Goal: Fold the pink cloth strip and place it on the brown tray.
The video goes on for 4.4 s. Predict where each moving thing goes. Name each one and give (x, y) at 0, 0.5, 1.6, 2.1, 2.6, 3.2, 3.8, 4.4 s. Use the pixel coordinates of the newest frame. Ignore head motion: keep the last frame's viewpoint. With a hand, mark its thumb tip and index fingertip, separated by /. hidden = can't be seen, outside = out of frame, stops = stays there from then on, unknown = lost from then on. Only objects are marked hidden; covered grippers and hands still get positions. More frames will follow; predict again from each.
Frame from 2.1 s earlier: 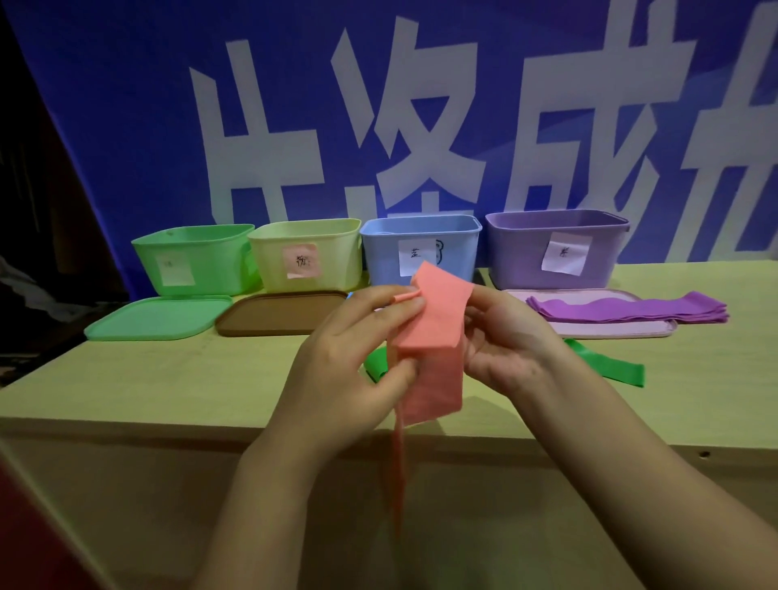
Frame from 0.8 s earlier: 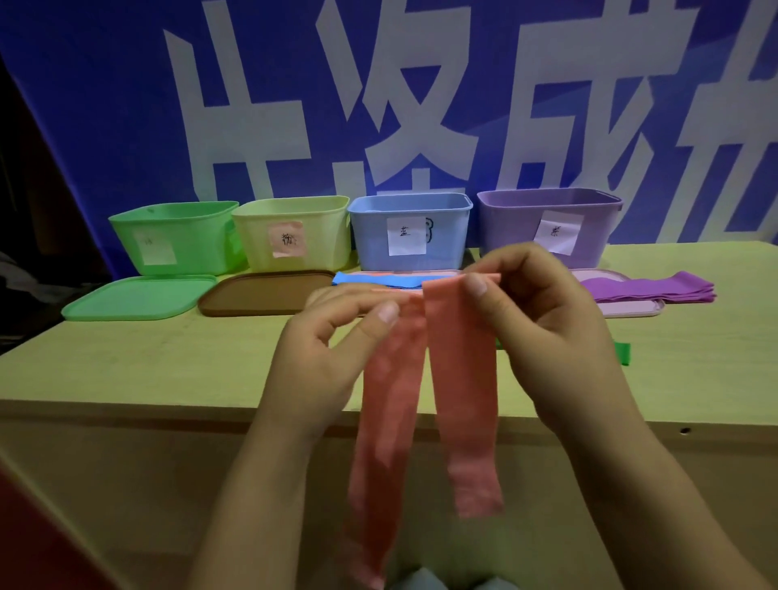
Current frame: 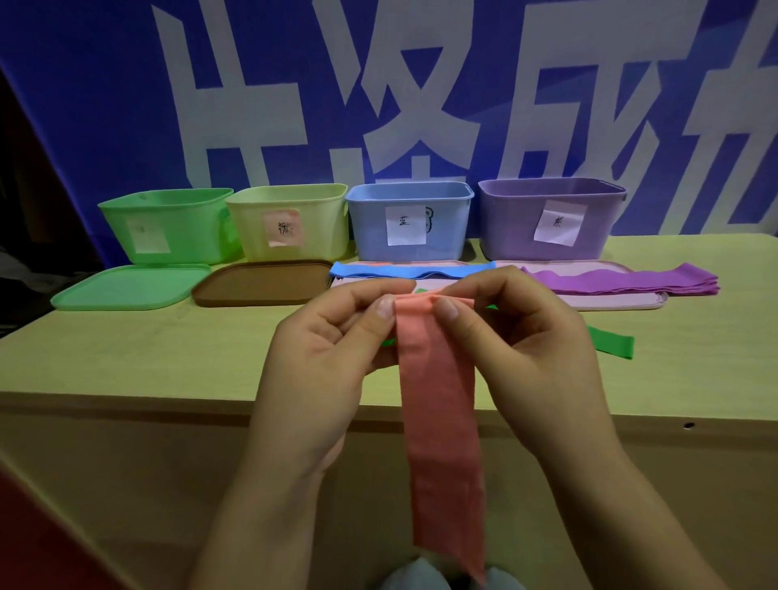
pink cloth strip bundle: (438, 420) (432, 411) (424, 418) (406, 442) (348, 372) (343, 371) (343, 358) (351, 375)
pink cloth strip: (442, 423) (432, 411) hidden hidden hidden hidden hidden hidden
left hand: (402, 295)/(420, 286) (428, 316)/(426, 288) (406, 329)/(412, 287) (416, 300)/(431, 282) (309, 209)/(306, 189) (313, 241)/(316, 232) (340, 254)/(344, 251) (368, 287)/(371, 284)
right hand: (430, 303)/(439, 306) (433, 306)/(435, 304) (441, 334)/(497, 316) (389, 424)/(396, 416) (363, 472)/(366, 474) (367, 467)/(375, 463) (389, 295)/(406, 287) (396, 291)/(399, 289)

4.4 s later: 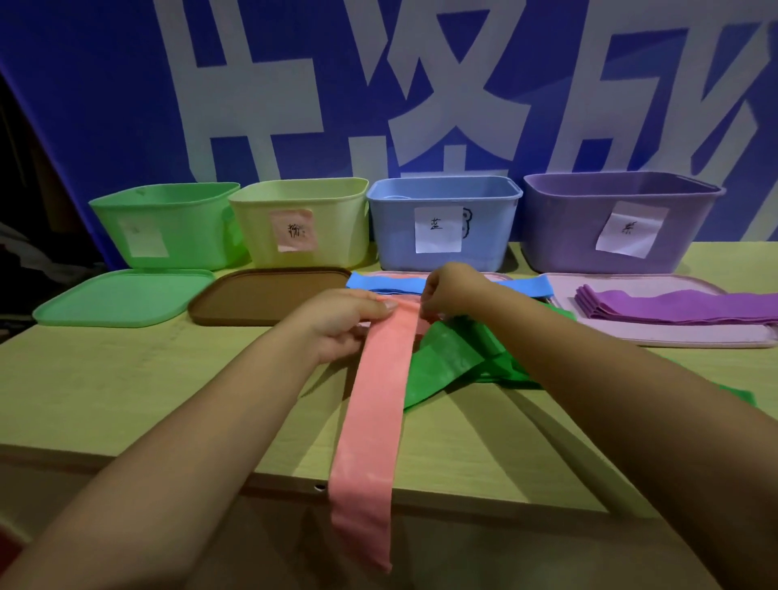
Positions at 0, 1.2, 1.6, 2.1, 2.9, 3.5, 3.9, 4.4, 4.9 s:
pink cloth strip bundle: (373, 426) (380, 421) (379, 413) (367, 400) (354, 419) outside outside outside outside
pink cloth strip: (416, 314) (418, 300) (416, 295) (404, 292) (410, 338) (531, 472) outside hidden hidden
blue cloth strip bundle: (413, 285) (379, 280) (380, 275) (395, 276) (434, 300) (545, 371) stops
left hand: (396, 312)/(400, 309) (402, 316)/(403, 314) (400, 312)/(402, 310) (390, 293)/(383, 293) (345, 244)/(362, 228) (468, 448)/(477, 455) (487, 428)/(513, 453) (537, 400)/(533, 381) (664, 505)/(684, 480)
right hand: (427, 312)/(430, 308) (405, 279)/(408, 276) (409, 265)/(414, 262) (414, 264)/(413, 266) (379, 245)/(369, 306) (509, 190)/(505, 159) (754, 115)/outside outside/(719, 455) (634, 483)/(642, 490)

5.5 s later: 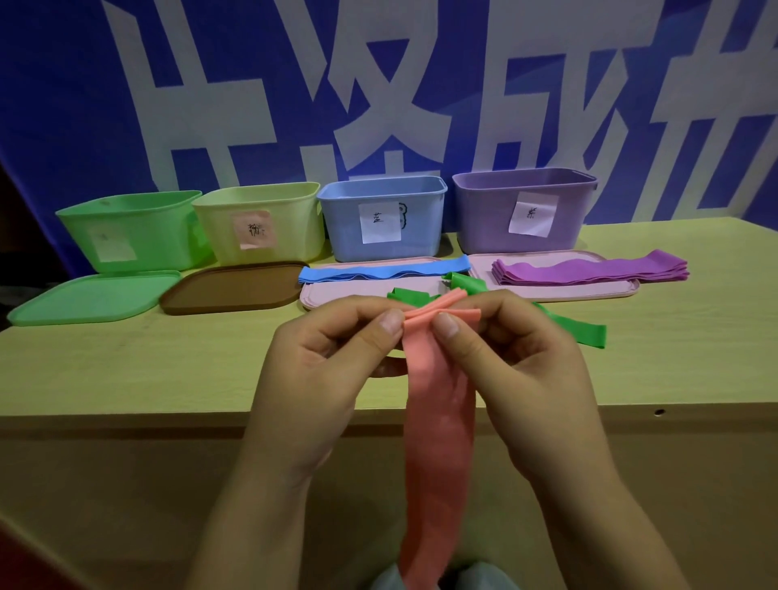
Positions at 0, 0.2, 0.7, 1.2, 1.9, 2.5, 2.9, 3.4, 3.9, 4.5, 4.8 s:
pink cloth strip bundle: (438, 438) (434, 419) (409, 456) (402, 437) (361, 380) (352, 357) (362, 354) (357, 342) (357, 313) (349, 349) (259, 271)
pink cloth strip: (438, 438) (435, 419) hidden hidden hidden hidden hidden hidden hidden hidden hidden
left hand: (399, 318)/(430, 307) (413, 330)/(434, 322) (404, 344)/(404, 335) (418, 339)/(420, 310) (326, 211)/(331, 204) (335, 183)/(339, 170) (339, 180)/(342, 167) (324, 182)/(331, 176) (336, 151)/(349, 138) (349, 156)/(353, 144) (187, 68)/(190, 61)
right hand: (437, 325)/(428, 324) (425, 325)/(425, 328) (427, 358)/(455, 355) (414, 338)/(438, 311) (399, 405)/(378, 424) (389, 395)/(406, 382) (389, 385)/(385, 386) (396, 384)/(414, 411) (378, 347)/(392, 299) (349, 357)/(332, 346) (314, 406)/(300, 403)

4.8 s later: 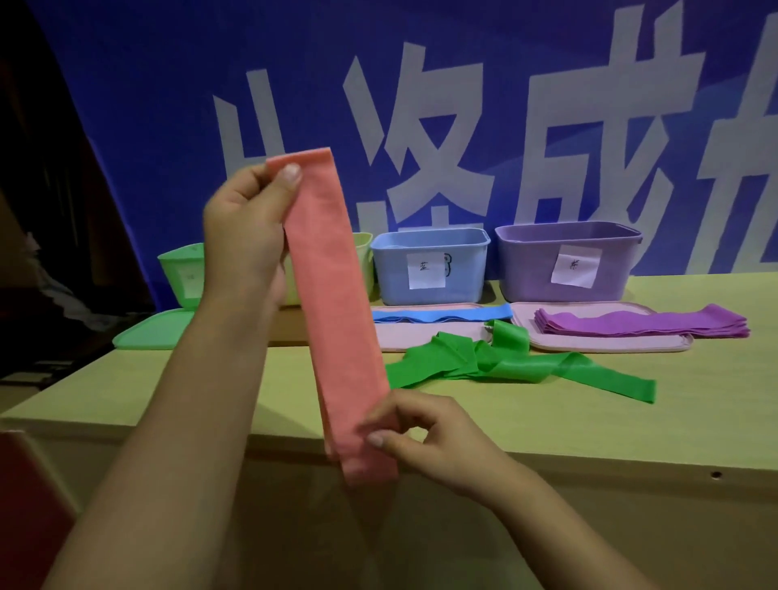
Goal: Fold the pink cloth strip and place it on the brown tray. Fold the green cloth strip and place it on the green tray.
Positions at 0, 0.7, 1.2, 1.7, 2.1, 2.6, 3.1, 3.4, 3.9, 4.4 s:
pink cloth strip bundle: (337, 316) (285, 274) (297, 233) (279, 232) (277, 270) (286, 291) (288, 320) (288, 320) (280, 332) (280, 332)
left hand: (296, 168)/(300, 164) (236, 133)/(244, 134) (263, 78)/(270, 81) (210, 82)/(219, 83) (162, 256)/(149, 246) (212, 308)/(218, 301) (230, 324)/(234, 322) (229, 318)/(225, 319) (390, 350)/(383, 329) (416, 337)/(410, 321)
right hand: (368, 435)/(357, 431) (343, 401)/(353, 396) (322, 389)/(330, 392) (348, 373)/(355, 368) (382, 284)/(395, 274) (362, 291)/(363, 282) (369, 310)/(372, 300) (363, 307)/(371, 294) (424, 321)/(431, 313) (459, 338)/(454, 358)

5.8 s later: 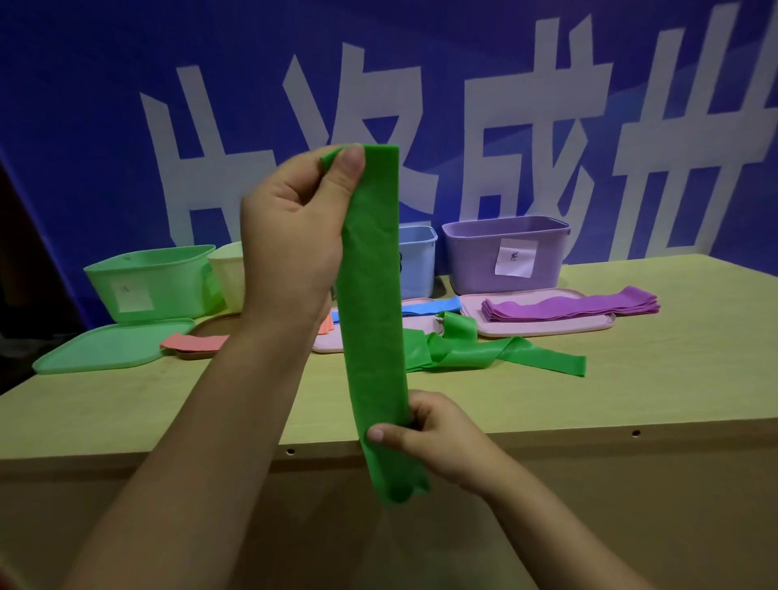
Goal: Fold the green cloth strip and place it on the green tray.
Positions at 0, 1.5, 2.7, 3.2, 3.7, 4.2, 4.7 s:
green cloth strip: (374, 326) (356, 416) (358, 380) (378, 412) (372, 480) (434, 467) (455, 439)
green cloth strip: (422, 349) (397, 346) (423, 218) (423, 361) (429, 416) (486, 462) (453, 438)
left hand: (349, 150)/(364, 148) (345, 331)/(351, 311) (339, 260)/(346, 246) (404, 315)/(404, 260) (422, 341)/(423, 325) (416, 338)/(412, 285) (411, 341)/(440, 329)
right hand: (368, 430)/(367, 421) (412, 348)/(413, 356) (467, 100)/(438, 95) (438, 275)/(419, 285) (433, 316)/(425, 299) (454, 341)/(450, 340) (449, 346)/(445, 342)

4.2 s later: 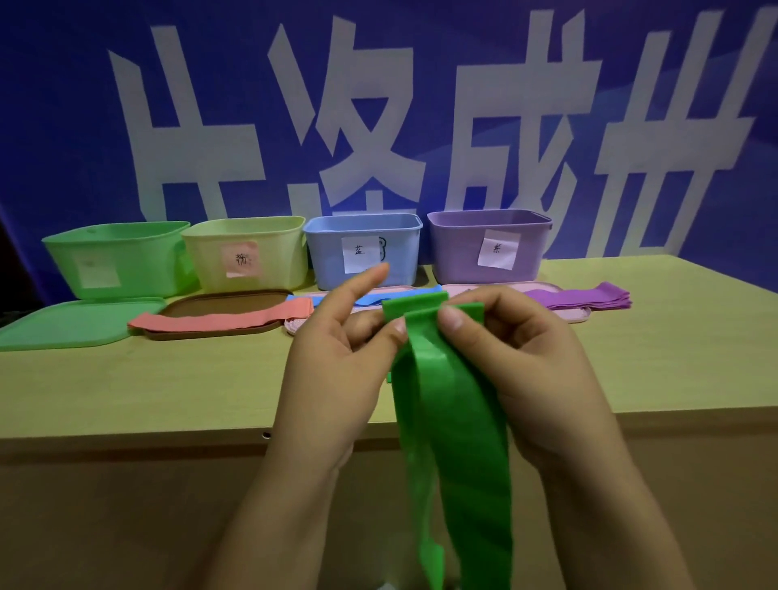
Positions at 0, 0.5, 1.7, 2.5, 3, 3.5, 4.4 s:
green cloth strip: (416, 450) (437, 422) (417, 445) (354, 420) (347, 394) (363, 407) (332, 436)
green cloth strip: (472, 444) (440, 422) (417, 445) (354, 420) (347, 394) (363, 407) (332, 436)
left hand: (403, 321)/(401, 266) (398, 324)/(428, 313) (404, 339)/(415, 333) (346, 263)/(352, 251) (327, 253)/(336, 249) (349, 300)/(354, 288) (322, 322)/(333, 302)
right hand: (444, 323)/(439, 322) (437, 328)/(433, 325) (408, 370)/(456, 346) (351, 426)/(352, 421) (355, 472)/(344, 462) (425, 360)/(405, 340) (419, 357)/(417, 358)

